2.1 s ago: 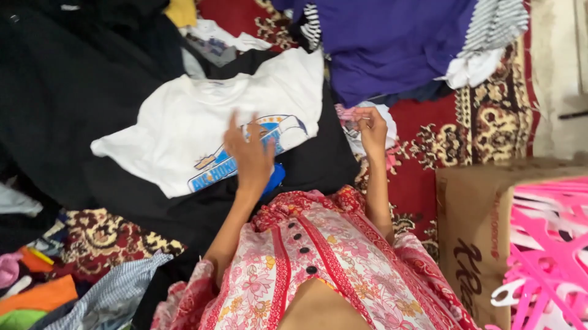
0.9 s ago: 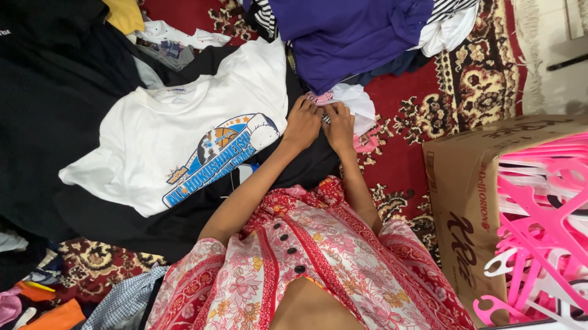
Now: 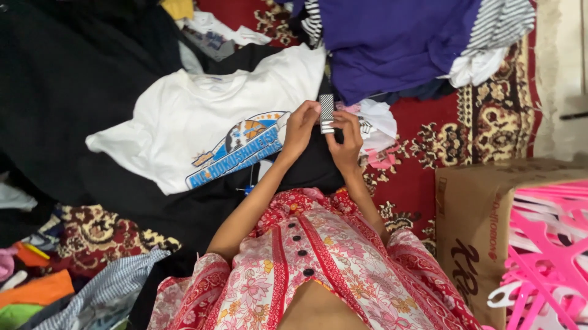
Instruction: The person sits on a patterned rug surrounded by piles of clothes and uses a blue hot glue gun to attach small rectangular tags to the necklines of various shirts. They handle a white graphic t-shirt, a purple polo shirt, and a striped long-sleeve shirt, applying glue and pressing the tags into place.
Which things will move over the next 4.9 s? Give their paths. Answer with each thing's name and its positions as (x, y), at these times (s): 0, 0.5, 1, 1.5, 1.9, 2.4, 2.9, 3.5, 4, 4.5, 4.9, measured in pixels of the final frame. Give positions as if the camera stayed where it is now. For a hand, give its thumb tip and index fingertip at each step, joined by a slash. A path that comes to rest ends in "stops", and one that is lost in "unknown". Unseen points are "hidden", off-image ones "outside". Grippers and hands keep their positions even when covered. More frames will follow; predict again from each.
white graphic t-shirt: (221, 124) (221, 124) (221, 124) (221, 124) (221, 124) (221, 124) (221, 124) (221, 124) (221, 124) (226, 117) (227, 136)
blue tagging gun: (261, 176) (261, 176) (261, 176) (268, 189) (275, 186) (270, 121) (262, 118) stops
black-and-white striped tag: (326, 113) (255, 126) (213, 136) (223, 131) (223, 130) (223, 129) (224, 131) (233, 133) (240, 125) (237, 127) (232, 126)
left hand: (318, 108)/(323, 108) (253, 127)/(250, 124) (209, 136)/(204, 132) (219, 130)/(216, 126) (220, 129)/(217, 125) (219, 130)/(213, 123) (221, 130)/(212, 121) (234, 134)/(223, 121) (201, 105)/(188, 94) (201, 92)/(191, 82) (209, 153)/(207, 123)
right hand: (330, 122)/(331, 126) (264, 142)/(259, 140) (255, 183)/(257, 180) (271, 190)/(260, 183) (280, 193)/(265, 181) (253, 132)/(258, 128) (251, 129)/(257, 124) (255, 131)/(257, 122) (257, 128)/(260, 117) (255, 130)/(259, 124) (248, 129)/(263, 126)

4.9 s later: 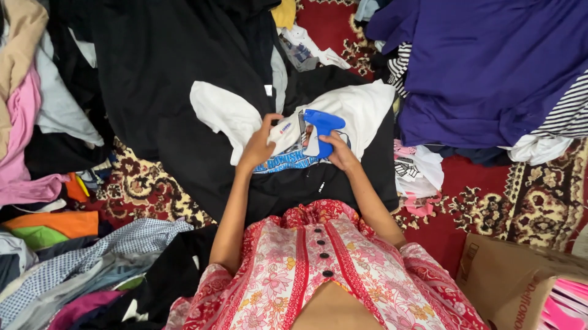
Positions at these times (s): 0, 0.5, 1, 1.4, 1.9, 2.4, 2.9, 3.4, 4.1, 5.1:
left hand: (272, 144)/(282, 117) (279, 116)/(283, 106) (283, 121)/(284, 111) (284, 121)/(284, 112) (295, 127)/(290, 118) (291, 125)/(290, 122) (290, 124)/(294, 127) (292, 124)/(290, 120) (297, 135)/(289, 123) (297, 132)/(296, 130)

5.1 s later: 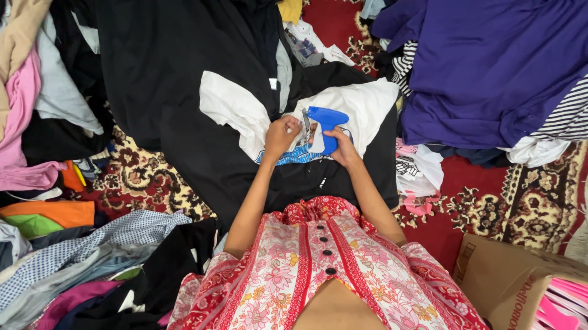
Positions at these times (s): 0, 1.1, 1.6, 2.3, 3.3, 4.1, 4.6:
left hand: (300, 127)/(299, 124) (289, 119)/(292, 116) (277, 115)/(279, 116) (292, 122)/(288, 121) (294, 119)/(292, 107) stops
right hand: (322, 130)/(325, 124) (321, 130)/(322, 121) (321, 130)/(323, 122) (321, 130)/(322, 123) (317, 130)/(326, 129) (308, 132)/(313, 131) (315, 132)/(320, 129)

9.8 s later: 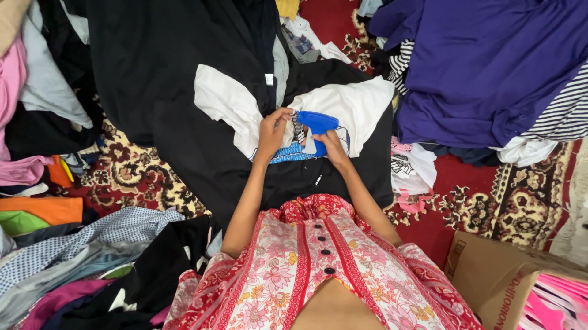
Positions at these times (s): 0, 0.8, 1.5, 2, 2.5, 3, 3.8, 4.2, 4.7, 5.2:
left hand: (286, 118)/(295, 112) (293, 120)/(293, 116) (297, 120)/(296, 114) (300, 125)/(300, 120) (300, 125)/(300, 121) (300, 124)/(300, 120) (292, 113)/(296, 111) (286, 110)/(288, 106) stops
right hand: (306, 133)/(311, 129) (308, 132)/(314, 128) (307, 129)/(311, 125) (301, 132)/(306, 126) (308, 132)/(313, 144) (304, 131)/(308, 129) (304, 130)/(304, 128) (300, 132)/(301, 132) (302, 132)/(301, 130) (303, 132)/(305, 125)

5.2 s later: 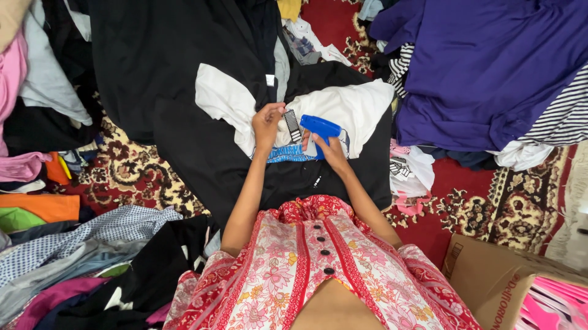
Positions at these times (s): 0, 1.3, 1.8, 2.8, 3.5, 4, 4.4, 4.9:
white graphic t-shirt: (288, 130) (294, 127) (294, 128) (290, 126) (220, 104) (162, 20) outside outside
blue tagging gun: (320, 131) (298, 181) (298, 181) (298, 181) (298, 181) (298, 181) hidden hidden
black-and-white striped tag: (293, 126) (295, 126) (295, 126) (299, 103) (236, 76) outside outside outside
left hand: (283, 108)/(284, 102) (273, 119)/(276, 101) (271, 142)/(277, 130) (229, 140)/(227, 121) (116, 81)/(98, 72) outside outside outside
right hand: (302, 132)/(304, 125) (302, 172)/(305, 163) (325, 105)/(316, 88) (328, 80)/(337, 77) (289, 45)/(276, 42) outside outside outside

